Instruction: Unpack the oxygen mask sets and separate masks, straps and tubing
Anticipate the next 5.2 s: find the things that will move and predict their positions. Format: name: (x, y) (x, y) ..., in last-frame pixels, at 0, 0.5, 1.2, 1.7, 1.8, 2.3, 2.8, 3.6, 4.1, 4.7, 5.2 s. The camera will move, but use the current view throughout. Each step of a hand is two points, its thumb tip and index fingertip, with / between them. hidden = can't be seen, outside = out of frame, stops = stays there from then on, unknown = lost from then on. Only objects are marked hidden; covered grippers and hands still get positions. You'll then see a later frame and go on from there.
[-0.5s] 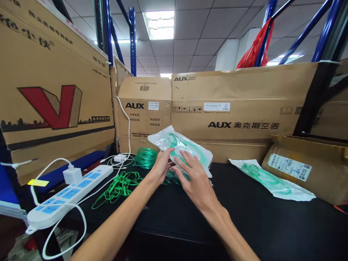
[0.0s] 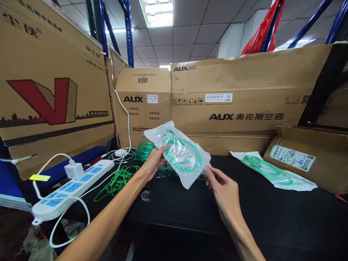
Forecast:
white and clear plastic pouch: (178, 152) (183, 152) (187, 155) (183, 153) (184, 152) (189, 153) (190, 155) (186, 154) stops
clear green oxygen mask: (169, 138) (178, 139) (189, 152) (244, 139) (234, 143) (178, 190) (178, 187) (178, 196) (182, 201) (166, 188) hidden
coiled green tubing: (183, 154) (190, 161) (209, 168) (271, 168) (265, 171) (210, 203) (202, 206) (201, 209) (200, 209) (198, 205) (208, 204)
green elastic strap: (168, 137) (176, 137) (188, 151) (242, 137) (233, 141) (179, 193) (178, 188) (177, 206) (177, 205) (165, 195) hidden
small metal nose clip: hidden hidden hidden hidden hidden (170, 191) (168, 183) hidden hidden hidden hidden
left hand: (171, 145)/(173, 146) (177, 147)/(178, 147) (162, 140)/(162, 147) (160, 144)/(157, 141) (163, 147)/(159, 140) (181, 157)/(180, 152) (192, 159)/(190, 156) (189, 178)/(184, 188) (189, 190)/(188, 200) (176, 182)/(176, 186) (199, 186)/(198, 184)
right hand: (204, 168)/(203, 169) (203, 169)/(207, 182) (223, 160)/(222, 172) (302, 158)/(298, 173) (293, 159)/(286, 174) (212, 183)/(214, 200) (211, 191)/(209, 186) (201, 190)/(198, 194) (196, 195)/(194, 194) (202, 189)/(201, 200) (218, 191)/(216, 182)

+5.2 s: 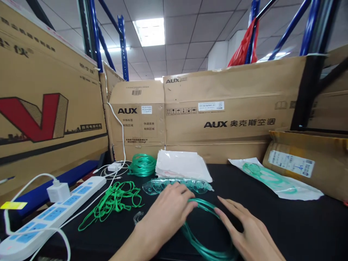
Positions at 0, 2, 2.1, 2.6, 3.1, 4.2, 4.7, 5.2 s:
clear green oxygen mask: hidden (184, 211) (184, 211) (184, 213) (192, 206) (207, 205) (210, 205) (217, 202)
coiled green tubing: (208, 228) (142, 159) stops
green elastic strap: hidden (187, 212) (187, 212) (181, 216) (191, 206) (200, 209) (190, 212) (184, 227)
left hand: (198, 203)/(197, 200) (136, 156)/(134, 158) (135, 157)/(132, 159) (180, 205)/(175, 206) (191, 193)/(190, 196) (196, 202)/(198, 207) (191, 198)/(193, 195) (182, 189)/(183, 192)
right hand: (219, 208)/(217, 196) (237, 200)/(231, 197) (231, 201)/(226, 199) (183, 211)/(183, 205) (194, 203)/(194, 190) (202, 203)/(204, 194) (205, 202)/(207, 194) (212, 200)/(214, 192)

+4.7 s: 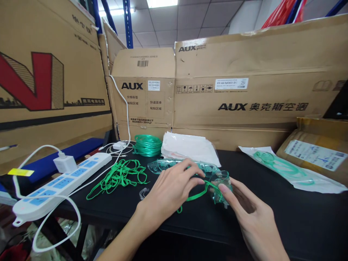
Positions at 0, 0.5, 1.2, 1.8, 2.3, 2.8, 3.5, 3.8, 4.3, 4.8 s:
clear green oxygen mask: (221, 188) (229, 187) (216, 187) (227, 186) (219, 186) (225, 186) (233, 184) stops
green elastic strap: (198, 194) (191, 206) (189, 216) (180, 208) (196, 210) (194, 210) (213, 210) (217, 216) (178, 157) (137, 173)
left hand: (203, 180)/(204, 177) (193, 171)/(193, 174) (208, 183)/(204, 184) (195, 178)/(193, 183) (207, 183)/(208, 182) (202, 180)/(200, 184) (221, 209)/(213, 192) (204, 216)/(197, 214) (171, 160)/(167, 164) (143, 165)/(138, 163)
right hand: (220, 186)/(219, 178) (227, 185)/(227, 177) (214, 192)/(214, 178) (228, 183)/(229, 178) (218, 188)/(219, 178) (222, 184)/(223, 178) (230, 183)/(235, 174) (230, 182)/(236, 174) (234, 183)/(237, 175) (230, 182)/(233, 175)

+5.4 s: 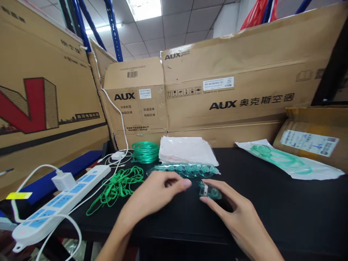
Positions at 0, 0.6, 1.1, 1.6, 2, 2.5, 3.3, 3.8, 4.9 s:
clear green oxygen mask: (210, 191) (206, 187) (200, 193) (202, 194) (209, 192) (206, 192) (204, 196) (207, 199) (210, 192)
small metal nose clip: (206, 190) (198, 186) (192, 192) (194, 193) (201, 185) (200, 183) (197, 187) (195, 193) (166, 192)
left hand: (187, 179)/(184, 187) (199, 186)/(202, 194) (190, 194)/(193, 192) (195, 191)/(196, 188) (201, 190)/(201, 191) (200, 187)/(202, 190) (201, 192)/(204, 181) (200, 202)/(203, 188) (170, 197)/(171, 194)
right hand: (204, 195)/(202, 182) (202, 187)/(197, 175) (195, 191)/(192, 180) (196, 192)/(193, 183) (202, 186)/(201, 178) (202, 187)/(200, 177) (201, 188)/(197, 184) (202, 190)/(203, 189) (206, 192)/(205, 184)

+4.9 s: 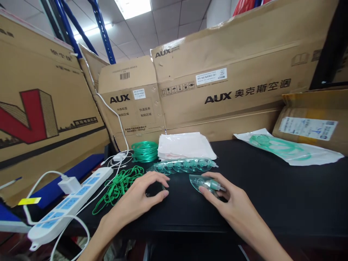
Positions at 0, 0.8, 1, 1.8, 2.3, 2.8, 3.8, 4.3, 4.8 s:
clear green oxygen mask: (206, 184) (204, 185) (206, 182) (205, 183) (205, 182) (218, 166) (225, 139) (229, 148) (209, 162)
small metal nose clip: (164, 188) (147, 197) (147, 197) (152, 194) (148, 202) (147, 203) (147, 205) hidden hidden
left hand: (167, 192)/(168, 189) (148, 209)/(152, 190) (145, 204)/(148, 191) (154, 199)/(152, 203) (154, 192)/(143, 197) (147, 194)/(145, 194) (154, 190)/(148, 186) (148, 196)/(146, 194) (200, 163)/(201, 157)
right hand: (201, 185)/(201, 178) (199, 186)/(200, 176) (200, 184)/(203, 176) (200, 185)/(201, 176) (200, 183)/(202, 175) (213, 168)/(220, 160) (220, 140)/(227, 131) (221, 150)/(227, 140) (214, 159)/(208, 152)

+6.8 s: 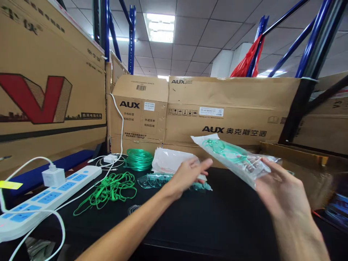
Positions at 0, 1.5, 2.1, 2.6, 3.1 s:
oxygen mask with green strap: hidden (239, 209) (188, 224) (189, 227) (192, 224)
coiled green tubing: hidden (266, 211) (203, 215) (204, 215) (195, 207)
left hand: (210, 161)/(205, 159) (184, 162)/(183, 156) (189, 161)/(186, 155) (202, 246)/(199, 211) (196, 233)/(193, 223)

